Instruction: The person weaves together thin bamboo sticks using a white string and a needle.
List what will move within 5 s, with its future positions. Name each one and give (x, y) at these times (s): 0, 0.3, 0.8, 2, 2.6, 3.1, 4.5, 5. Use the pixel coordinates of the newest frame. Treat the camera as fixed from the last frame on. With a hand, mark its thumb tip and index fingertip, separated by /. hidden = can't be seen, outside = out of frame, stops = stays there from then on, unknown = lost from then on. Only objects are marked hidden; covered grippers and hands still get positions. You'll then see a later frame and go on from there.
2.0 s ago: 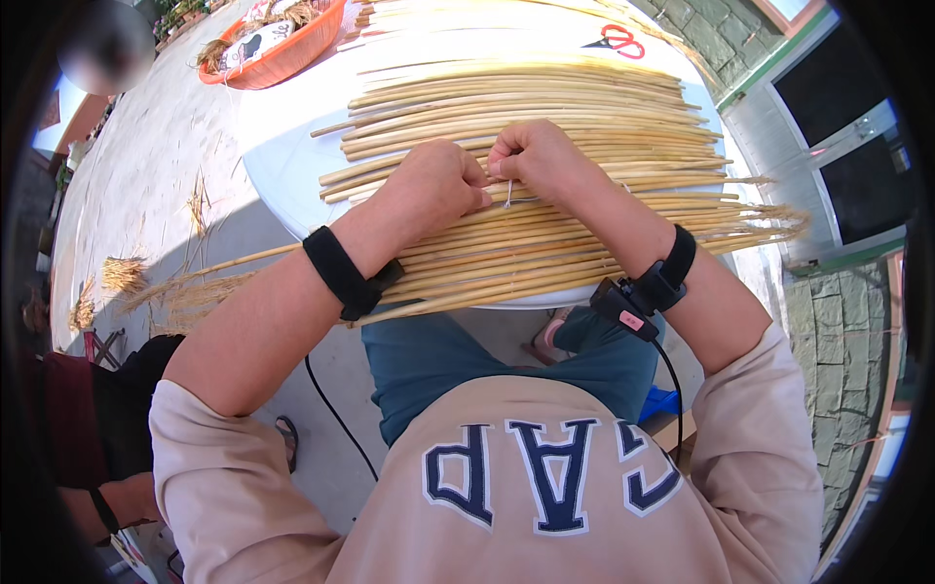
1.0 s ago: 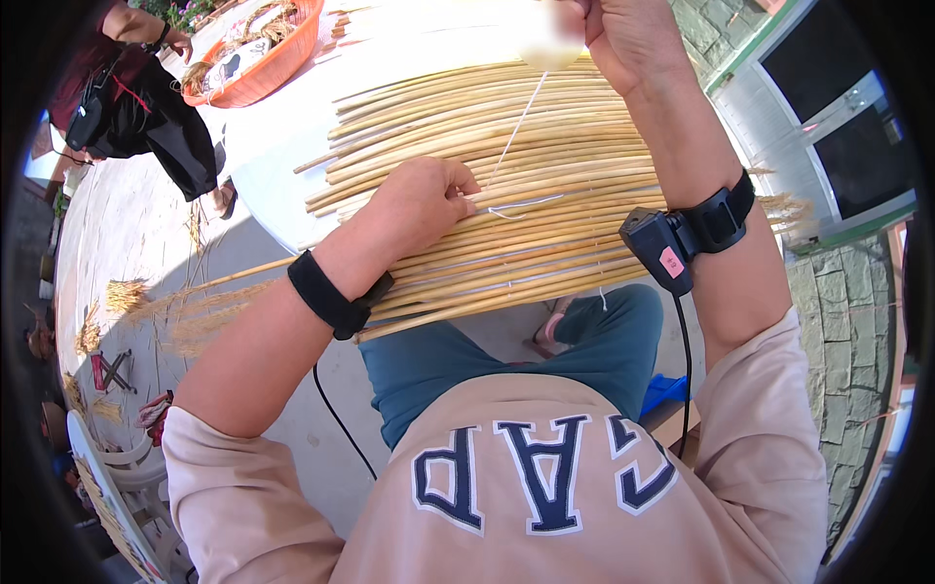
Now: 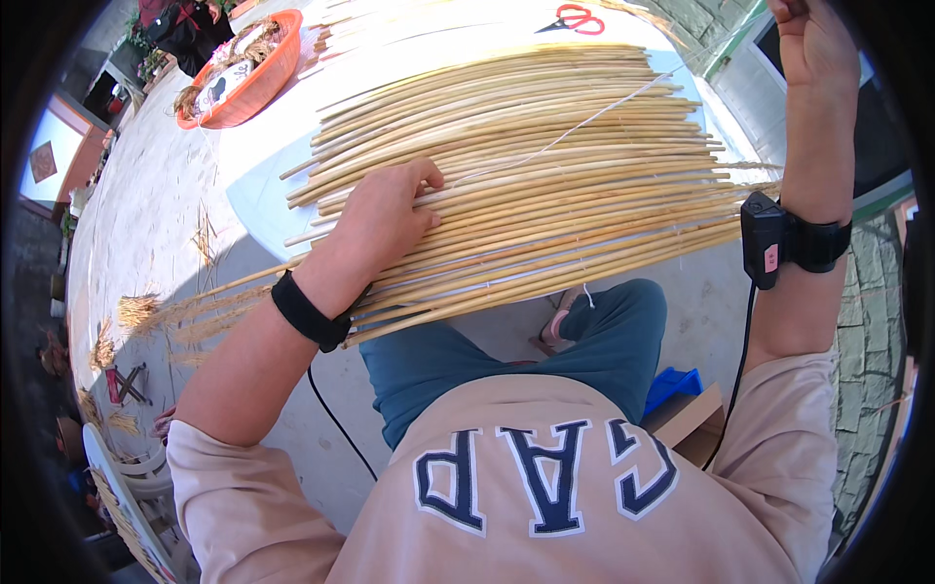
sewing needle: hidden hidden (741, 13) (707, 61) (543, 149) (499, 182) (455, 207) (452, 206)
white string: (614, 107) (614, 141) (625, 151) (595, 220) (535, 254) (519, 258) (581, 201) (582, 202)
mat of stitched bamboo sticks: (504, 245) (503, 249) (501, 251) (468, 258) stops
left hand: (436, 209)/(431, 190) (420, 205)/(429, 184) (437, 274)/(442, 213) (428, 199)/(423, 189) (430, 197)/(428, 186) (424, 197)/(424, 183) (434, 191)/(431, 190) (432, 191)/(429, 190)

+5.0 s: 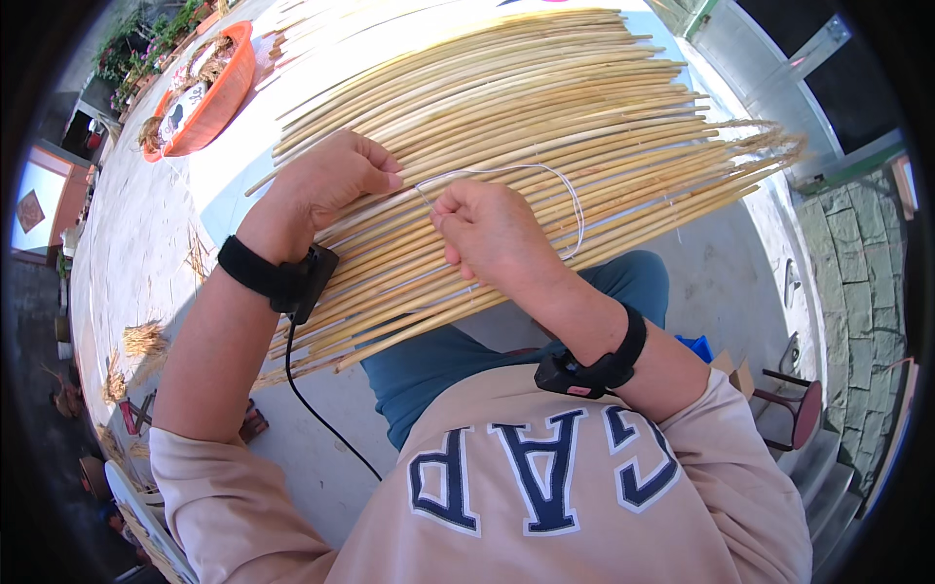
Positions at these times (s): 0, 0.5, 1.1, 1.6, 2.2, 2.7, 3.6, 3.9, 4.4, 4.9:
sewing needle: (424, 200) (424, 197) (427, 197) (429, 194) (436, 199) (441, 202) (435, 190) (433, 188) (432, 190) (426, 161)
white string: (564, 180) (567, 181) (567, 179) (567, 179) (568, 180) (572, 186) (519, 221) (523, 229) (507, 216) (518, 209)
thin bamboo stick: (453, 165) (458, 165) (459, 164) (455, 168) (455, 176) (456, 179) (428, 178) (421, 173) (420, 174) (423, 163)
left hand: (401, 187)/(399, 186) (399, 190)/(398, 189) (405, 184)/(406, 185) (402, 190)/(398, 197) (399, 192)/(395, 185) (415, 203)/(410, 196) (417, 188)/(403, 186) (412, 182)/(395, 184) (408, 184)/(395, 183) (412, 177)/(397, 182)
right hand: (445, 216)/(441, 232) (439, 213)/(440, 221) (444, 210)/(441, 220) (441, 203)/(440, 211) (440, 206)/(441, 213) (444, 208)/(445, 217) (431, 171)/(437, 168) (421, 160)/(429, 157) (427, 163)/(430, 160) (412, 135)/(422, 135)

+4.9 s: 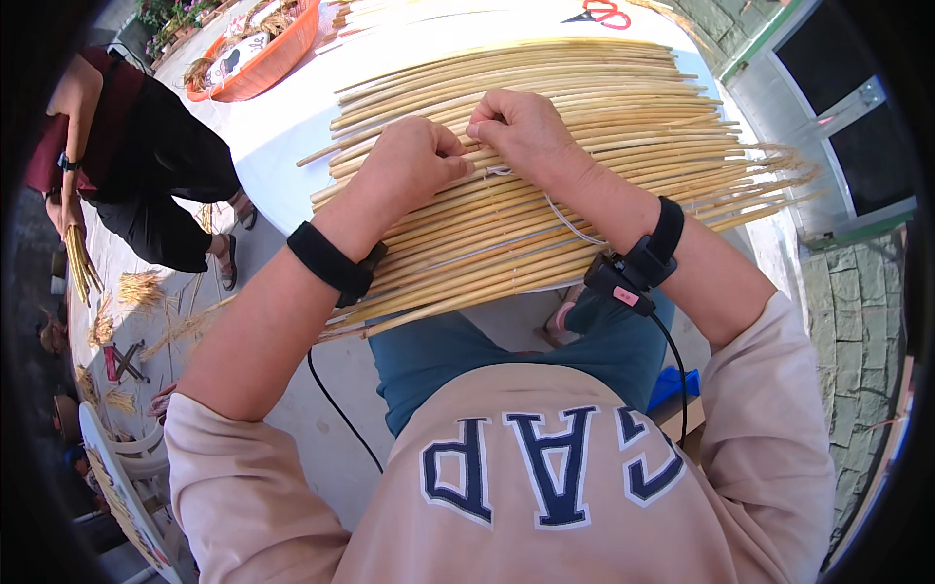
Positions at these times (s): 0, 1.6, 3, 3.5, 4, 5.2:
sewing needle: (482, 155) hidden (559, 173) (545, 164) (519, 171) (481, 190)
white string: (560, 216) (662, 106) (569, 237) (626, 191) stops
thin bamboo stick: (479, 156) (519, 170) hidden hidden hidden hidden
left hand: (468, 167)/(450, 169) (462, 191)/(460, 179) (453, 178)/(451, 163) (449, 178)/(453, 162) (447, 176)/(446, 158) (454, 171)/(453, 171)

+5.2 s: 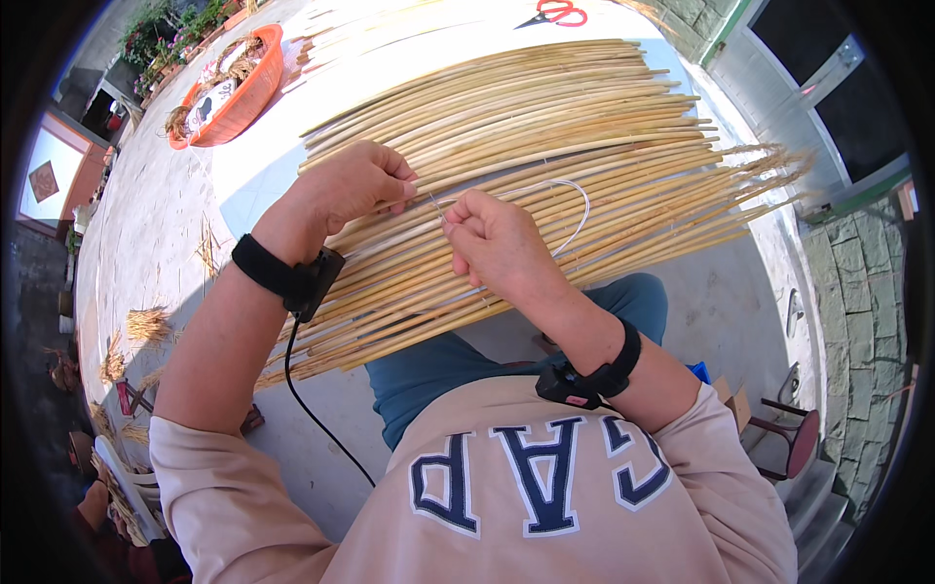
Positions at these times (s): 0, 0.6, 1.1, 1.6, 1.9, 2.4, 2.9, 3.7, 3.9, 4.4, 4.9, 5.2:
left hand: (412, 193)/(412, 194) (417, 188)/(417, 192) (415, 187)/(416, 192) (418, 186)/(418, 192) (417, 191)/(416, 193) (422, 197)/(416, 195) (423, 199)/(418, 194) (429, 202)/(425, 197) (430, 197)/(427, 202) stops

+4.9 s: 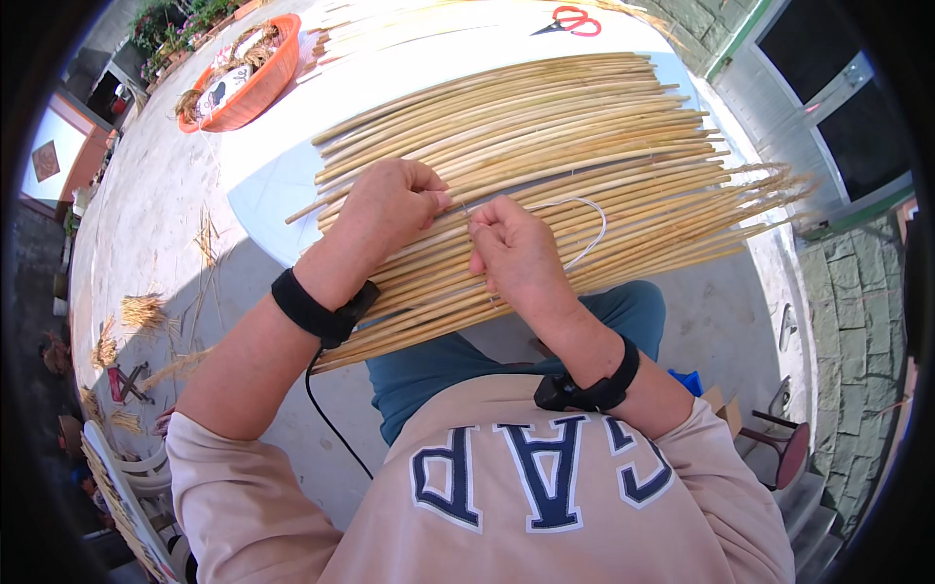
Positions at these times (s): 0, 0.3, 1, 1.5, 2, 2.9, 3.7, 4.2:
white string: (602, 215) (602, 215) (602, 215) (601, 215) (599, 210) (547, 237) (578, 86) (604, 112)
thin bamboo stick: (491, 187) (490, 187) (491, 187) (493, 188) (492, 189) (460, 197) (493, 198) (501, 194)
right hand: (473, 224)/(472, 233) (477, 227)/(474, 234) (476, 228)/(476, 231) (476, 228)/(476, 231) (474, 221)/(479, 229) (459, 186)/(461, 187) unknown

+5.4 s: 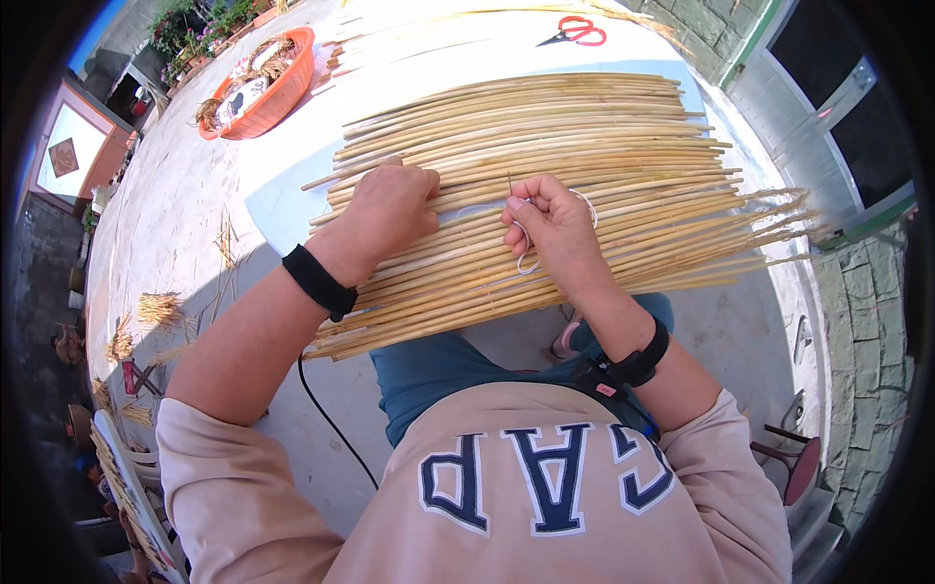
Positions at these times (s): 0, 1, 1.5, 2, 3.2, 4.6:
sewing needle: (510, 187) (465, 217) (465, 217) (464, 217) (466, 216) (475, 205)
white string: (526, 248) (574, 196) (575, 197) (576, 196) (579, 196) (499, 207)
left hand: (429, 211)/(425, 198) (446, 205)/(432, 209) (446, 205)/(432, 210) (442, 205)/(429, 208) (442, 203)/(436, 206) (465, 215)/(454, 208)
right hand: (511, 201)/(510, 202) (477, 232)/(476, 238) (481, 243)/(478, 244) (475, 234)/(474, 240) (480, 235)/(480, 238) (510, 159)/(522, 158)

